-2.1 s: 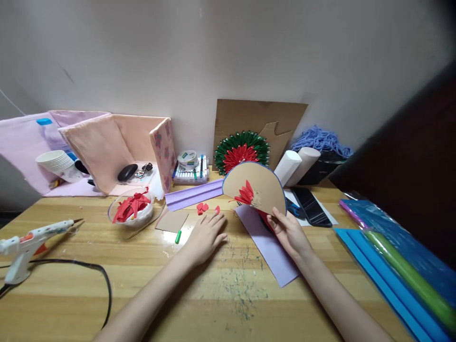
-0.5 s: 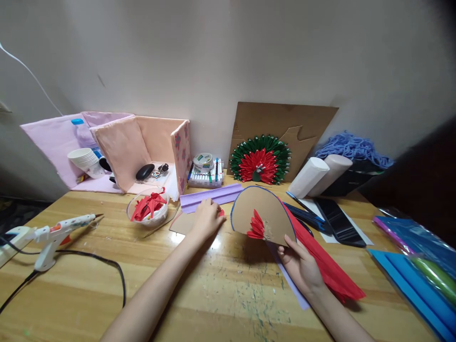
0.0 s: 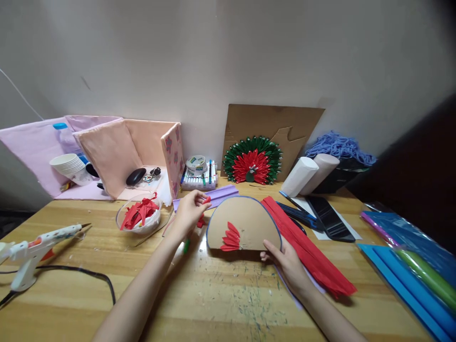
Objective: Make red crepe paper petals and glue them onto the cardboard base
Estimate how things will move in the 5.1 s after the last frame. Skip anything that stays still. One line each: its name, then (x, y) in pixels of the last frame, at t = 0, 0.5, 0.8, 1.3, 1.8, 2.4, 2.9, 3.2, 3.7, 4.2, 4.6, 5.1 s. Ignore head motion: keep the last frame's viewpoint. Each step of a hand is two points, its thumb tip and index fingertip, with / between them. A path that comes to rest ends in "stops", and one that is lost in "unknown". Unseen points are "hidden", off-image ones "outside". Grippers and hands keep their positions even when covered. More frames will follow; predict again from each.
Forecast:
fan-shaped cardboard base with red petals: (244, 225) (236, 236) stops
small red crepe paper petal piece: (206, 200) (235, 200) (259, 194) (258, 193) (259, 197) (258, 191) (258, 200) (257, 199) (251, 196) (249, 199) (257, 208) (253, 207)
long folded red crepe paper strip: (308, 247) (308, 247) (308, 247) (308, 247) (308, 247) (308, 247) (308, 247) (308, 247) (308, 247) (298, 243) (310, 227) (297, 226)
black-handled scissors: (296, 223) (296, 223) (296, 223) (296, 223) (296, 223) (296, 223) (296, 223) (296, 223) (296, 223) (285, 227) (282, 229) (287, 222)
left hand: (211, 203)/(208, 199) (245, 205)/(236, 209) (276, 202)/(262, 206) (258, 195)/(255, 197) (261, 198)/(257, 190) (261, 198)/(257, 199) (261, 200)/(257, 201) (261, 200)/(256, 200) (257, 197)/(254, 200) (253, 198)/(250, 202) (260, 206)/(259, 210) (258, 204)/(254, 210)
right hand: (263, 242)/(263, 233) (278, 216)/(277, 204) (260, 191)/(258, 194) (267, 191)/(268, 190) (262, 199)/(265, 187) (261, 201)/(263, 199) (263, 201)/(263, 198) (263, 201)/(262, 196) (255, 203)/(257, 197) (279, 231)/(276, 233) (291, 232)/(290, 228) (284, 222)/(285, 225)

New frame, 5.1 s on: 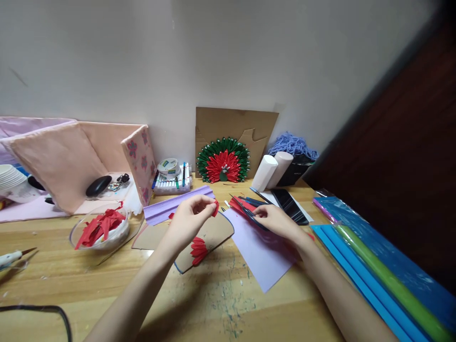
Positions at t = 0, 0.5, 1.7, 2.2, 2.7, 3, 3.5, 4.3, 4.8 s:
small red crepe paper petal piece: (215, 207) (210, 205) (203, 178) (225, 201) (219, 191) (213, 189) (198, 184) stops
long folded red crepe paper strip: (262, 219) (257, 217) (239, 194) stops
black-handled scissors: (254, 216) (257, 199) (314, 203) (246, 195) (247, 194) (242, 193) (219, 222) stops
left hand: (220, 204)/(218, 209) (214, 199)/(213, 204) (209, 180)/(210, 179) (229, 201)/(230, 192) (228, 194)/(225, 194) (220, 189)/(219, 194) (206, 184)/(203, 191) stops
right hand: (251, 217)/(253, 219) (248, 201)/(248, 203) (304, 197)/(303, 204) (224, 200)/(233, 196) (228, 190)/(230, 190) (231, 188)/(228, 196) (224, 213)/(202, 239) (223, 215)/(215, 239) (217, 219)/(214, 236)

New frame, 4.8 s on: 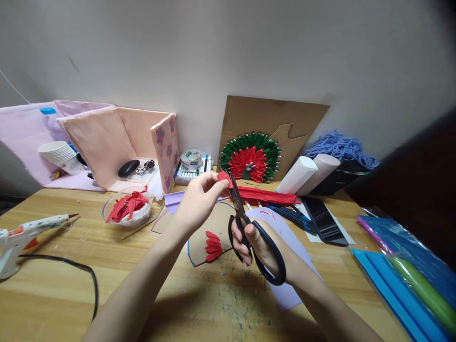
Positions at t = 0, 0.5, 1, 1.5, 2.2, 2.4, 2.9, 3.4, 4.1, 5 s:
small red crepe paper petal piece: (224, 178) (223, 177) (223, 181) (225, 183) (227, 176) (232, 172) (231, 172) (240, 193) (249, 188) (232, 178)
black-handled scissors: (244, 225) (243, 224) (240, 226) (242, 225) (244, 220) (246, 211) (244, 207) (261, 198) (274, 195) (249, 216)
left hand: (230, 181)/(229, 187) (227, 179)/(224, 187) (227, 185)/(221, 190) (228, 187)/(223, 192) (229, 178)/(225, 186) (234, 174)/(230, 179) (229, 174)/(227, 176) (240, 187)/(239, 189) (254, 190)/(247, 189) (240, 179)/(234, 186)
right hand: (246, 224)/(236, 239) (237, 226)/(232, 238) (251, 230)/(236, 244) (239, 228)/(234, 240) (236, 222)/(239, 236) (233, 214)/(243, 226) (231, 207)/(239, 220) (245, 191)/(245, 202) (254, 190)/(253, 200) (258, 206)/(237, 228)

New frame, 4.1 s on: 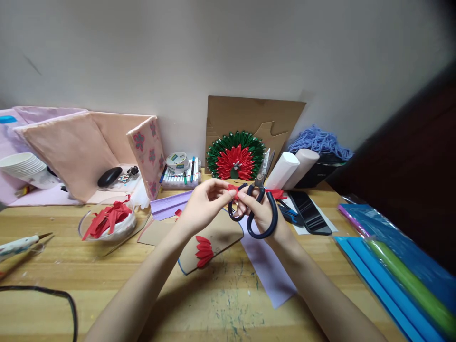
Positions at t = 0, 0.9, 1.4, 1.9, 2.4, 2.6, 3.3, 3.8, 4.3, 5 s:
small red crepe paper petal piece: (234, 190) (216, 181) (216, 181) (214, 179) (213, 178) (213, 178) (231, 195) (234, 194) (241, 197) (244, 194)
black-handled scissors: (257, 196) (234, 219) (233, 218) (231, 216) (231, 216) (233, 214) (258, 222) (264, 225) stops
left hand: (238, 192)/(232, 191) (223, 182)/(218, 189) (223, 183)/(219, 189) (220, 182)/(218, 188) (218, 181)/(214, 189) (218, 181)/(214, 189) (237, 195)/(237, 197) (236, 191)/(238, 192) (243, 197)/(244, 192) (244, 197)/(244, 194)
right hand: (238, 192)/(239, 201) (241, 209)/(224, 232) (233, 211)/(225, 233) (227, 215)/(227, 230) (219, 221)/(225, 234) (220, 217)/(227, 229) (258, 227)/(262, 224) (236, 195)/(244, 193) (244, 199)/(241, 197) (246, 198)/(245, 194)

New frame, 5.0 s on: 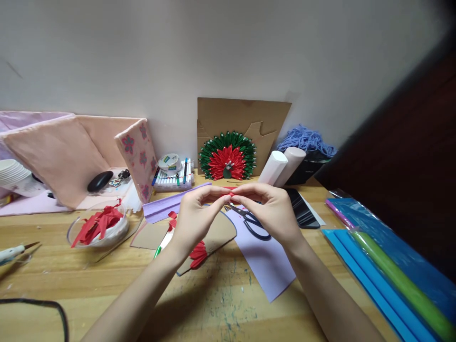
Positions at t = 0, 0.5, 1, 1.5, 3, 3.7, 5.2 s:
small red crepe paper petal piece: (232, 194) (232, 194) (232, 195) (232, 198) (233, 200) (231, 203) (234, 199)
right hand: (233, 197)/(233, 193) (234, 196)/(235, 195) (235, 199)/(234, 198) (236, 201)/(234, 200) (235, 204)/(236, 198) (247, 209)/(244, 212) (239, 205)/(238, 200)

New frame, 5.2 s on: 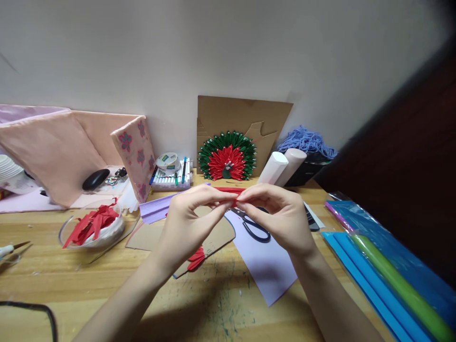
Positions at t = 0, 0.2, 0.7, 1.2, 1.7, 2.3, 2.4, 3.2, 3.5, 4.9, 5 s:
small red crepe paper petal piece: (234, 200) (234, 200) (234, 201) (236, 204) (231, 209) (229, 212) (229, 213) (235, 206) (234, 208) (239, 204) (238, 204)
left hand: (233, 204)/(240, 198) (234, 206)/(241, 198) (231, 206)/(239, 200) (236, 208)/(239, 206) (236, 213)/(238, 206) (240, 224)/(242, 207) (239, 224)/(242, 208) (237, 216)/(246, 204) (239, 215)/(245, 203) (244, 207)/(240, 200) (242, 205)/(240, 201)
right hand: (239, 206)/(239, 202) (238, 206)/(237, 200) (240, 206)/(236, 200) (239, 208)/(238, 206) (239, 212)/(237, 212) (241, 219)/(239, 215) (240, 219)/(240, 215) (242, 212)/(242, 206) (247, 216)/(243, 213) (245, 210)/(241, 206) (245, 210)/(239, 204)

